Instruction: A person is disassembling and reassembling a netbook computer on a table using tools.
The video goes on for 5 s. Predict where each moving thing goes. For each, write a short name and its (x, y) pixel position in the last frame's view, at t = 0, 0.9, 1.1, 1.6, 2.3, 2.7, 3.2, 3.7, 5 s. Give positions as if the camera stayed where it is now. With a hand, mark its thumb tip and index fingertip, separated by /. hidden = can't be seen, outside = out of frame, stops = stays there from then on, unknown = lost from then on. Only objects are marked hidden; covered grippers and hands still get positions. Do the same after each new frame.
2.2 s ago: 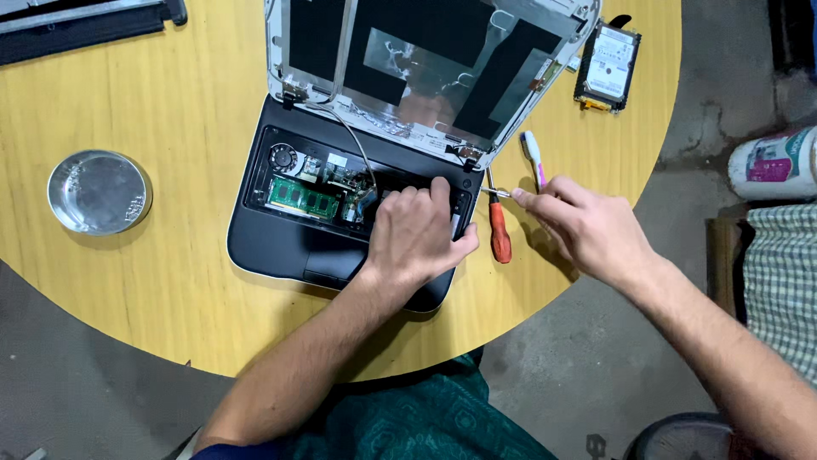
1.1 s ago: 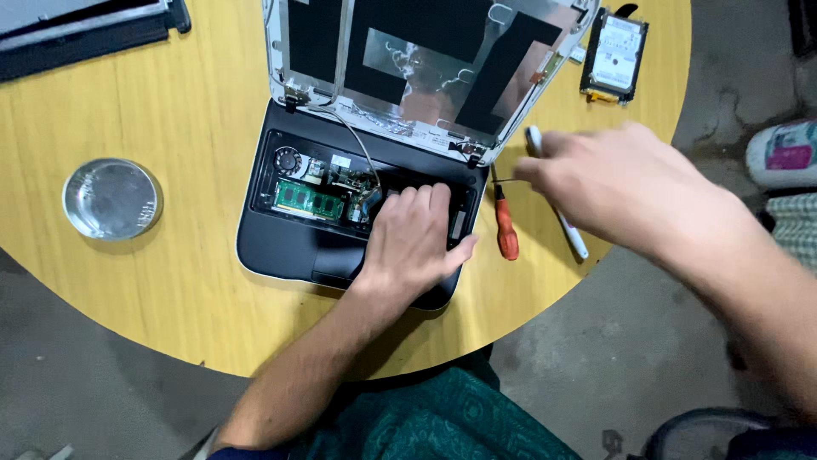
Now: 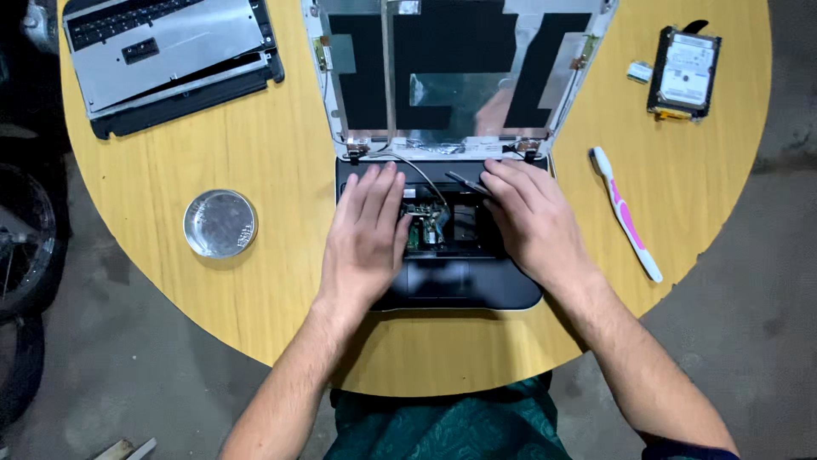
white netbook with open black base: (442, 172) (440, 177) (443, 179) (444, 172) (443, 173) (433, 172) (386, 184) (389, 191) (465, 187)
clear tester screwdriver with red cap: (475, 187) (503, 211) (509, 211) (530, 220) (524, 219) (529, 221) (507, 219) (520, 225) (643, 156)
left hand: (411, 212)/(401, 175) (368, 262)/(356, 224) (405, 274)/(355, 220) (398, 264)/(345, 207) (349, 210)/(338, 174) (331, 196)/(366, 197) (258, 272)/(300, 248) (247, 232)/(279, 262) (333, 198)/(365, 204)
right hand: (484, 197)/(482, 177) (499, 222)/(501, 202) (508, 224)/(511, 205) (527, 229)/(532, 217) (530, 231)/(534, 222) (517, 235)/(525, 224) (491, 230)/(491, 209) (506, 238)/(511, 212) (646, 237)/(595, 247)

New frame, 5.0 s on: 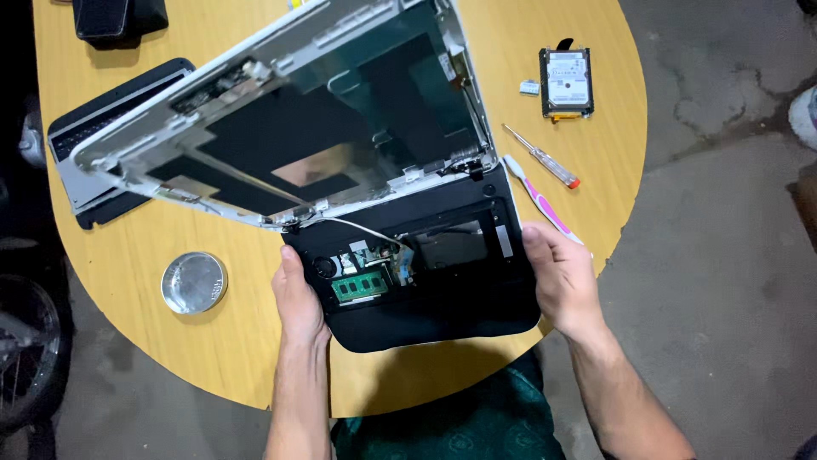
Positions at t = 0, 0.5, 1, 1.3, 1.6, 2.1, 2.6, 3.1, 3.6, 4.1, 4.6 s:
white netbook with open black base: (389, 211) (386, 214) (380, 211) (379, 210) (376, 209) (377, 211) (351, 226) (362, 234) (364, 247) (446, 249) (438, 296)
left hand: (286, 242)/(316, 243) (277, 245)/(307, 244) (272, 245)/(304, 244) (268, 247)/(300, 246) (269, 246)/(302, 245) (267, 246)/(302, 244) (295, 238)/(331, 218) (333, 213)/(383, 195) (344, 207)/(391, 202) (391, 198)/(416, 219) (397, 196)/(403, 213)
right hand: (536, 222)/(503, 239) (517, 238)/(495, 245) (516, 235)/(485, 236) (508, 236)/(482, 226) (508, 232)/(481, 217) (504, 252)/(486, 227) (471, 322)/(474, 252) (444, 420)/(463, 314) (400, 430)/(430, 313) (398, 408)/(422, 324) (381, 404)/(435, 323)

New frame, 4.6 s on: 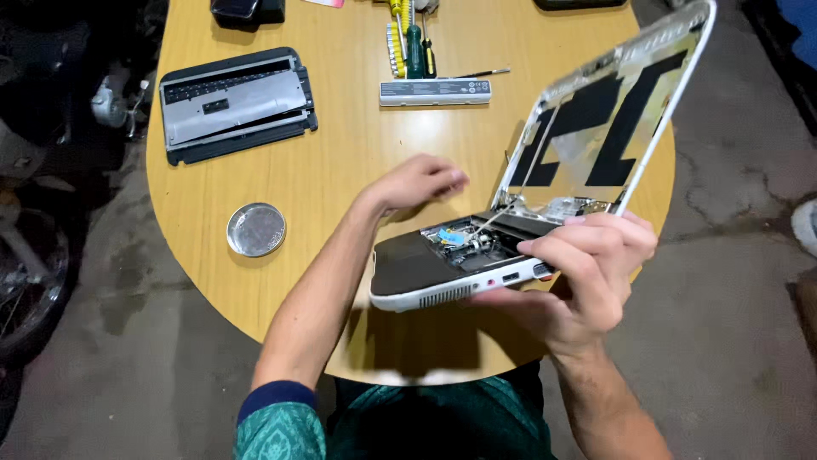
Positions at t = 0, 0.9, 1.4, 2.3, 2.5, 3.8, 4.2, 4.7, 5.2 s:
white netbook with open black base: (530, 224) (489, 221) (485, 225) (490, 231) (491, 227) (507, 220) (501, 215) (497, 229) (496, 246)
left hand: (464, 183)/(463, 201) (449, 280)/(444, 255) (446, 288)/(447, 267) (464, 293)/(470, 293) (459, 289)/(466, 290) (452, 298)/(444, 264) (452, 305)/(444, 265) (444, 342)/(451, 280) (445, 358)/(448, 323)
right hand: (461, 309)/(521, 247) (438, 281)/(492, 256) (473, 261)/(485, 273) (470, 315)/(514, 297) (472, 315)/(502, 300) (451, 279)/(484, 249) (450, 289)/(486, 259) (475, 285)/(492, 274) (471, 342)/(490, 321)

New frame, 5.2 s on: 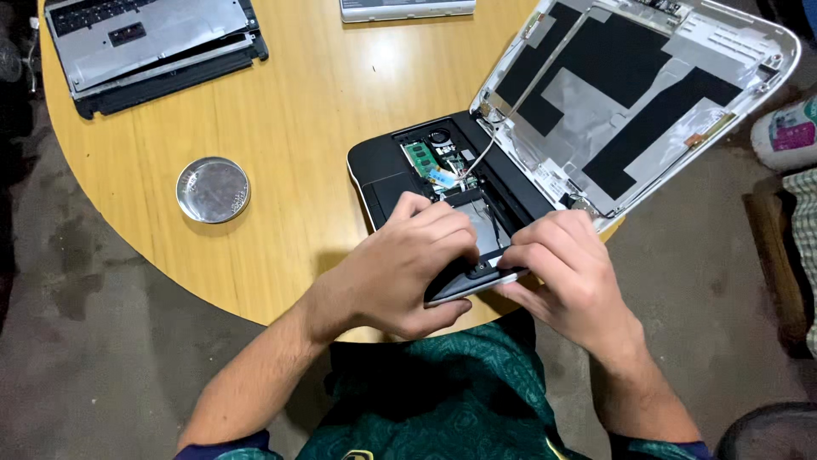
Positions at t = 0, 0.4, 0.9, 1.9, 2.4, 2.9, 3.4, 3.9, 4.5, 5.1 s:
left hand: (465, 310)/(464, 272) (459, 308)/(461, 275) (453, 310)/(460, 275) (459, 310)/(471, 274) (471, 335)/(485, 270) (473, 304)/(476, 268) (474, 301)/(484, 269) (464, 293)/(476, 270) (464, 289)/(480, 268) (468, 275)/(483, 253)
right hand: (495, 290)/(510, 263) (476, 304)/(487, 259) (493, 309)/(490, 266) (506, 309)/(499, 265) (525, 312)/(503, 267) (528, 302)/(494, 266) (525, 302)/(479, 264) (519, 302)/(482, 265) (518, 291)/(495, 260) (525, 286)/(501, 252)

